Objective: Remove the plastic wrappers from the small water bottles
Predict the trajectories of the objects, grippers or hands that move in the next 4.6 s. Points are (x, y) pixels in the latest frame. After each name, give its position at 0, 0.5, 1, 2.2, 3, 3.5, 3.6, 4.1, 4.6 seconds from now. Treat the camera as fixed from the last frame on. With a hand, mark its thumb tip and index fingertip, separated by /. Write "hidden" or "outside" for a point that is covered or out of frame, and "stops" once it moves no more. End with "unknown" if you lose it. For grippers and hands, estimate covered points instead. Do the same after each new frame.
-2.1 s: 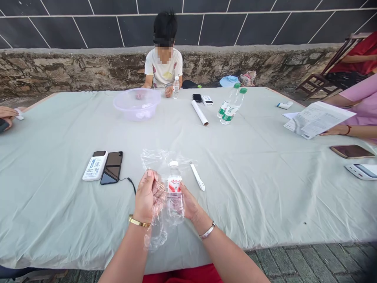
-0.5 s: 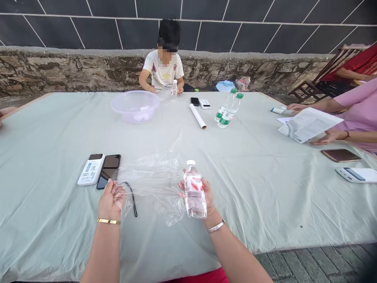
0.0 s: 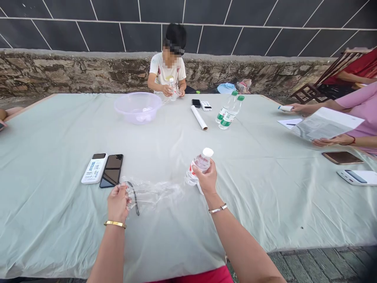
small water bottle with red label: (199, 167) (190, 160) stops
clear plastic wrapper: (150, 193) (146, 183) (150, 239) (159, 202) (145, 177) (147, 156) (149, 158) (146, 143) hidden
left hand: (127, 180)/(125, 189) (145, 184)/(144, 193) (155, 207)/(148, 213) (153, 189)/(153, 204) (149, 174)/(146, 171) (147, 154)/(147, 153) (149, 157)/(148, 156) (148, 140)/(145, 141) unknown
right hand: (193, 166)/(202, 158) (187, 165)/(199, 154) (159, 205)/(146, 223) (168, 190)/(162, 187) (162, 192)/(163, 178) (190, 180)/(191, 176) (189, 172)/(198, 162) (184, 167)/(191, 161) (185, 169)/(190, 163)

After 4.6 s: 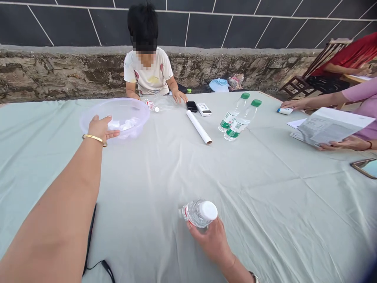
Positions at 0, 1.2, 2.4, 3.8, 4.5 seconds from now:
small water bottle with red label: (199, 213) (182, 127) stops
right hand: (190, 220)/(196, 207) (178, 171)/(181, 162) (180, 217)/(174, 206) stops

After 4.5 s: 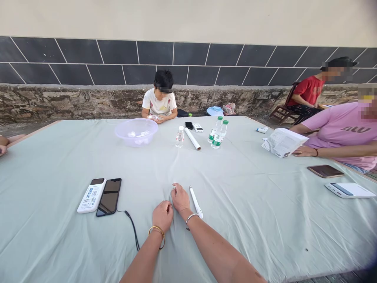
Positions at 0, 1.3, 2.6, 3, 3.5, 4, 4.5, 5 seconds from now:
small water bottle with red label: (156, 119) (156, 119) (165, 134) (160, 185) (162, 226) (165, 215) (169, 216) (168, 214)
clear plastic wrapper: hidden (167, 133) (166, 136) (162, 189) (162, 227) (165, 217) stops
white pen-shaped cutter: (196, 202) (196, 202) (196, 202) (196, 202) (196, 202) (193, 198) (179, 205) (196, 195)
right hand: (175, 190)/(172, 185) (175, 190)/(172, 185) (164, 144)/(170, 141) (164, 199)/(164, 192) (169, 227)/(165, 212) (193, 198)/(192, 196) (183, 208)/(177, 205) (196, 198)/(192, 193)

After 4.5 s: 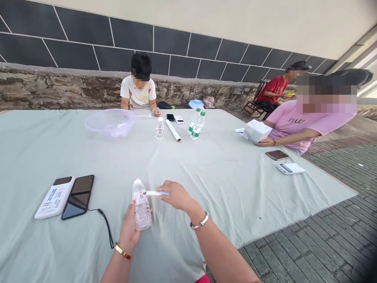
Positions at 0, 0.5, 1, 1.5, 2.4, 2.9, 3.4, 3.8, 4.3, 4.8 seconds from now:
small water bottle with red label: (141, 205) (142, 204) (146, 206) (145, 207) (148, 205) (151, 204) (152, 202) (160, 201) (155, 202) (156, 202)
clear plastic wrapper: (142, 208) (142, 206) (146, 208) (142, 210) (142, 209) (134, 210) (128, 218) (124, 214) (122, 215) (113, 216)
white pen-shaped cutter: (156, 193) (175, 183) (174, 187) stops
left hand: (138, 199)/(142, 197) (137, 198)/(143, 197) (137, 202)/(144, 196) (136, 197)/(136, 209) (135, 197)/(137, 212) (117, 199)/(116, 212) (109, 203)/(111, 216) (93, 204)/(88, 219) (97, 204)/(94, 210) (82, 204)/(76, 213)
right hand: (161, 196)/(155, 194) (175, 186)/(172, 181) (149, 200)/(148, 191) (142, 209)/(151, 191) (148, 198)/(144, 200) (146, 201)/(151, 198) (148, 200)/(156, 182) (158, 201)/(165, 184) (150, 204)/(162, 186) (152, 205)/(156, 198)

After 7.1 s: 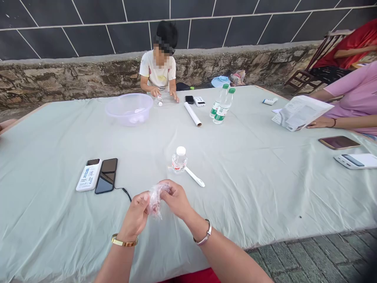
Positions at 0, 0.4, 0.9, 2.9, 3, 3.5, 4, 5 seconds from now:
clear plastic wrapper: (156, 198) (153, 188) (140, 170) hidden hidden hidden hidden hidden
left hand: (148, 190)/(153, 204) (152, 184)/(150, 181) (142, 165)/(139, 164) (163, 167)/(163, 166) (166, 170)/(166, 169) (165, 187)/(170, 186) (165, 187)/(170, 187) (171, 194)/(162, 179)
right hand: (160, 190)/(157, 187) (155, 195)/(154, 183) (182, 172)/(192, 160) (178, 132)/(182, 128) (172, 147)/(174, 140) (176, 180)/(172, 176) (176, 179)/(172, 175) (173, 183)/(180, 171)

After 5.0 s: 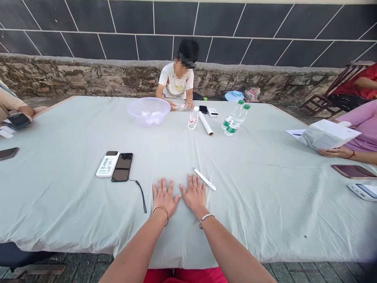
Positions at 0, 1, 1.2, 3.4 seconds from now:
small water bottle with red label: (183, 107) (183, 107) (183, 107) (180, 119)
left hand: (179, 194)/(171, 180) (175, 209)/(166, 191) unknown
right hand: (182, 184)/(189, 175) (210, 202)/(223, 196) (216, 206)/(230, 201) (176, 128)/(183, 125)

